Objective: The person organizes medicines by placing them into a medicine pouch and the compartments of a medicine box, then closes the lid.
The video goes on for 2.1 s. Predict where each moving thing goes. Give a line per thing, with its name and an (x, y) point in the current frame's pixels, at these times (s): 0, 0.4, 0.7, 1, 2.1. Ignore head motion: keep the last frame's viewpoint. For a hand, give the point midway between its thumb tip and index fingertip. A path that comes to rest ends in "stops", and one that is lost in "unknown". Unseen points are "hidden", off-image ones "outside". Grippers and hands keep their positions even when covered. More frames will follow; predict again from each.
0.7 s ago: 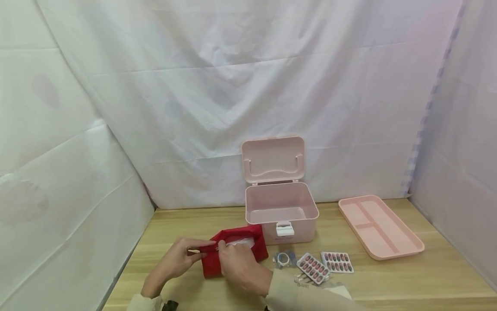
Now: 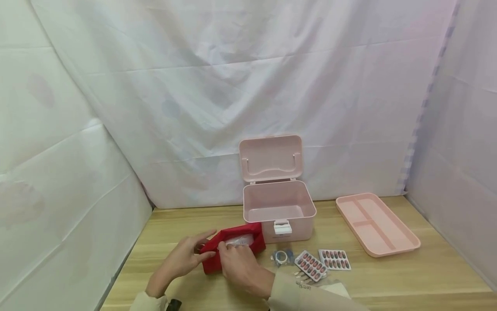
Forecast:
red first aid pouch: (233, 245) (233, 245) (233, 245) (231, 246) (219, 256)
left hand: (216, 246) (217, 249) (217, 250) (212, 256) (198, 253)
right hand: (224, 259) (223, 259) (225, 260) (228, 259) (260, 249)

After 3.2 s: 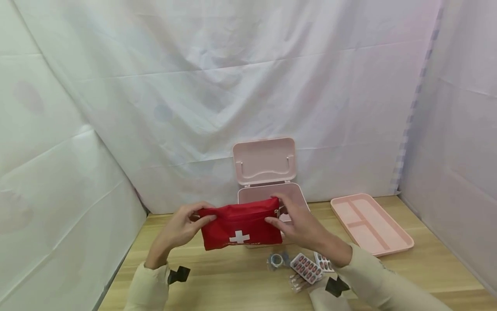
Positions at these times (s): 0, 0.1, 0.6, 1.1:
red first aid pouch: (240, 224) (243, 220) (260, 201) (270, 193)
left hand: (216, 219) (220, 215) (238, 193) (250, 183)
right hand: (267, 211) (270, 207) (285, 188) (292, 178)

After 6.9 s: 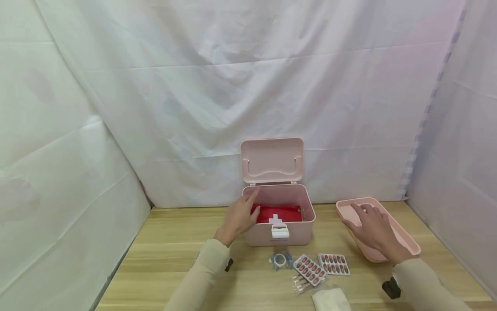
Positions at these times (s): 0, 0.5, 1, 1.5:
right hand: (349, 214) (359, 227) (358, 229) (361, 226)

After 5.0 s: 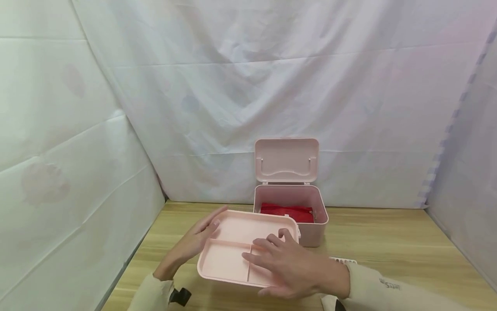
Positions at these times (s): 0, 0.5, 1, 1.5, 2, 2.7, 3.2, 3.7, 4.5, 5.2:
pink compartment tray: (248, 249) (226, 267) (226, 270) (233, 269) (236, 269) (240, 271) (241, 270) (243, 272) (245, 271) (247, 271)
tape roll in clear wrapper: hidden (287, 260) (287, 260) (287, 260) (287, 260) (290, 258) (290, 260) (292, 260) (292, 255) (269, 257)
left hand: (222, 214) (201, 232) (204, 238) (209, 239) (214, 240) (220, 249) (221, 250) (222, 252) (226, 252) (229, 251)
right hand: (251, 278) (265, 269) (287, 278) (297, 271) (295, 261) (291, 256) (291, 258) (291, 263) (288, 259) (267, 260)

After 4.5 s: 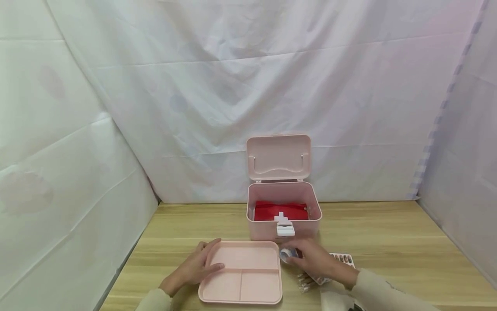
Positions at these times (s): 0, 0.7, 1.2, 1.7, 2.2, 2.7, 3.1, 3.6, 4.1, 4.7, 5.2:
tape roll in clear wrapper: (287, 254) (264, 257) (251, 254) stops
right hand: (283, 257) (262, 259) (249, 254) (249, 257) (252, 256) (257, 253) (261, 265) outside outside outside outside

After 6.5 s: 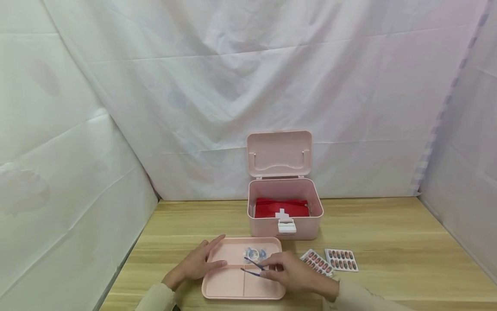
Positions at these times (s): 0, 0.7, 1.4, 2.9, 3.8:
blue tweezers: (256, 269) (249, 251) (234, 256) (235, 259) (237, 260)
right hand: (259, 274) (251, 257) (235, 261) (241, 261) (289, 258)

